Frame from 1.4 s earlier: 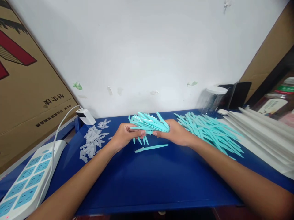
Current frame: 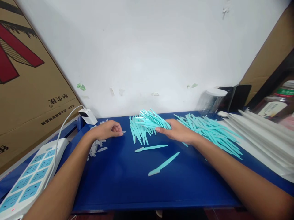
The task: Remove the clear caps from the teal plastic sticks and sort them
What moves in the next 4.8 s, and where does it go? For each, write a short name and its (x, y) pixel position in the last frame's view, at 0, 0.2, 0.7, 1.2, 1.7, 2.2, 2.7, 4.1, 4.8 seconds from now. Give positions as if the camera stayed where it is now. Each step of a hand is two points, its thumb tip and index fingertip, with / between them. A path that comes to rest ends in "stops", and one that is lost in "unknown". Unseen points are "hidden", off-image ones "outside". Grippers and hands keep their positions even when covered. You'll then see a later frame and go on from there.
teal plastic stick: hidden hidden hidden hidden hidden hidden (145, 127) (157, 149) (157, 149)
clear plastic cap: (123, 132) (133, 127) (136, 124) (137, 126) (136, 125) (136, 124) hidden (155, 162) (155, 162)
left hand: (125, 136)/(122, 135) (135, 129)/(134, 129) (137, 126)/(136, 126) (140, 129)/(138, 129) (139, 128)/(138, 128) (138, 125)/(138, 125) (145, 131)/(143, 132) (116, 140)/(115, 136) (128, 133)/(125, 132)

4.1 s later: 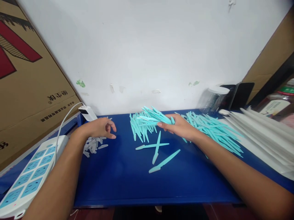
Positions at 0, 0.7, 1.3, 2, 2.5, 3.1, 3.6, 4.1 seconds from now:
teal plastic stick: hidden (149, 122) (148, 119) (151, 127) (161, 149) stops
clear plastic cap: hidden (125, 129) (137, 120) (141, 127) (145, 140) (151, 157) stops
left hand: (116, 138)/(114, 133) (128, 131)/(125, 130) (137, 120)/(136, 119) (141, 129)/(139, 128) (131, 130)/(128, 130) (117, 133)/(112, 132) (140, 127)/(140, 124) (140, 124)/(139, 122)
right hand: (158, 125)/(162, 127) (159, 122)/(165, 126) (160, 118)/(166, 123) (158, 121)/(162, 126) (159, 122)/(164, 122) stops

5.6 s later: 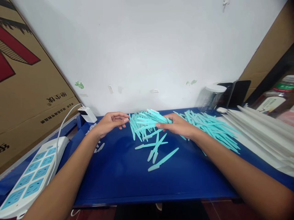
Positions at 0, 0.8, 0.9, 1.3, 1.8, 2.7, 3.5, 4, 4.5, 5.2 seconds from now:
bunch of teal plastic sticks: (155, 118) (158, 115) (158, 115) (157, 113) (159, 112) (157, 114) (165, 107) (167, 105) (166, 107) (168, 105)
teal plastic stick: hidden (148, 123) (149, 123) (147, 120) (147, 118) (148, 122) (150, 128) (157, 148) stops
clear plastic cap: hidden (106, 144) (110, 137) (136, 121) (137, 119) (140, 123) (138, 128) (144, 153) stops
left hand: (128, 121)/(129, 118) (106, 148)/(103, 144) (113, 141)/(108, 140) (136, 120)/(134, 118) (136, 119)/(134, 119) (139, 126)/(140, 123) (137, 132)/(137, 131) (125, 134)/(120, 133) unknown
right hand: (157, 127)/(161, 129) (158, 124)/(162, 128) (158, 124)/(162, 127) (157, 120)/(161, 124) (158, 118)/(161, 123) (156, 123)/(162, 126) (161, 112)/(166, 118) (162, 110)/(165, 115) (160, 112)/(163, 116) (162, 108)/(164, 114)

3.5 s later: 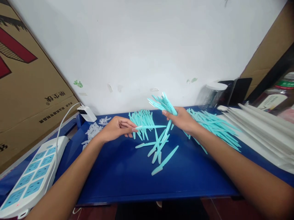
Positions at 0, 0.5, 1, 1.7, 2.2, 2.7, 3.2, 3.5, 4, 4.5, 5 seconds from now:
teal plastic stick: (151, 127) (158, 147) (158, 147) (158, 147) (158, 147) (158, 147) hidden hidden hidden hidden hidden
teal plastic stick: hidden (159, 124) (158, 125) (155, 123) (153, 124) (156, 131) (161, 149) stops
clear plastic cap: (139, 128) (145, 153) (145, 153) (145, 153) (145, 153) (145, 153) hidden hidden hidden hidden hidden
left hand: (138, 131)/(137, 130) (125, 133)/(121, 133) unknown
right hand: (161, 111)/(166, 117) (162, 108)/(166, 114) (161, 111)/(164, 115) (162, 107)/(165, 113) (161, 111)/(162, 117) (161, 110)/(162, 116) (159, 115)/(162, 121) (158, 117)/(161, 119) (161, 112)/(165, 116) (159, 117)/(162, 120) (159, 118)/(162, 122)

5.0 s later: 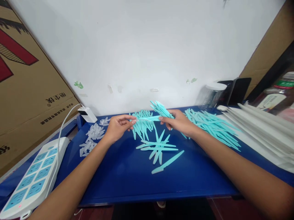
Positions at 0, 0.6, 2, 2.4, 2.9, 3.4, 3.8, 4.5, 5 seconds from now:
bunch of teal plastic sticks: (162, 110) (158, 117) (163, 109) (162, 110) (159, 114) (157, 115) (167, 105) (159, 115) (159, 115)
teal plastic stick: (148, 118) (147, 123) (150, 113) (149, 114) (146, 118) (145, 123) (156, 134) hidden hidden
teal plastic stick: hidden hidden (152, 119) (150, 121) (150, 125) (148, 128) (157, 139) stops
left hand: (137, 122)/(136, 119) (141, 127)/(140, 123) (137, 122)/(136, 120) (138, 120)/(136, 120) (145, 126)/(141, 126) (144, 124)/(145, 122) (148, 132)/(148, 136) (108, 126)/(106, 124) (110, 126)/(107, 127)
right hand: (159, 118)/(162, 121) (154, 124)/(159, 128) (159, 116)/(162, 119) (158, 116)/(161, 121) (154, 119)/(158, 124) (153, 123)/(157, 128) (162, 109)/(161, 115) (156, 122)/(162, 123) (157, 120)/(162, 125)

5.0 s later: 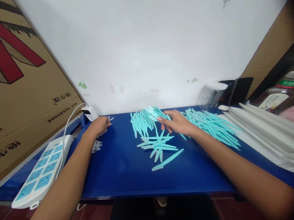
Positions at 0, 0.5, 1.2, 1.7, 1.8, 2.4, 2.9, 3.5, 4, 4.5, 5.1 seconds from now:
bunch of teal plastic sticks: (159, 114) (159, 115) (155, 120) (155, 124) (155, 123) (169, 109) (160, 115) (161, 116) (159, 117) stops
teal plastic stick: hidden hidden (149, 121) (151, 125) (150, 124) (146, 121) (155, 138) hidden hidden hidden hidden
left hand: (113, 125)/(109, 126) (134, 119)/(134, 117) (136, 115)/(135, 121) (143, 122)/(141, 127) (144, 122)/(141, 127) (133, 113)/(132, 120) (132, 128)/(128, 129) (112, 130)/(107, 129) (140, 124)/(138, 127) (142, 121)/(140, 125) (141, 121)/(137, 130)
right hand: (157, 119)/(162, 124) (158, 119)/(162, 127) (157, 127)/(162, 129) (154, 131)/(163, 132) (154, 131)/(163, 133) (166, 110)/(171, 117) (158, 121)/(162, 125) (159, 119)/(162, 125) (158, 122)/(161, 126) stops

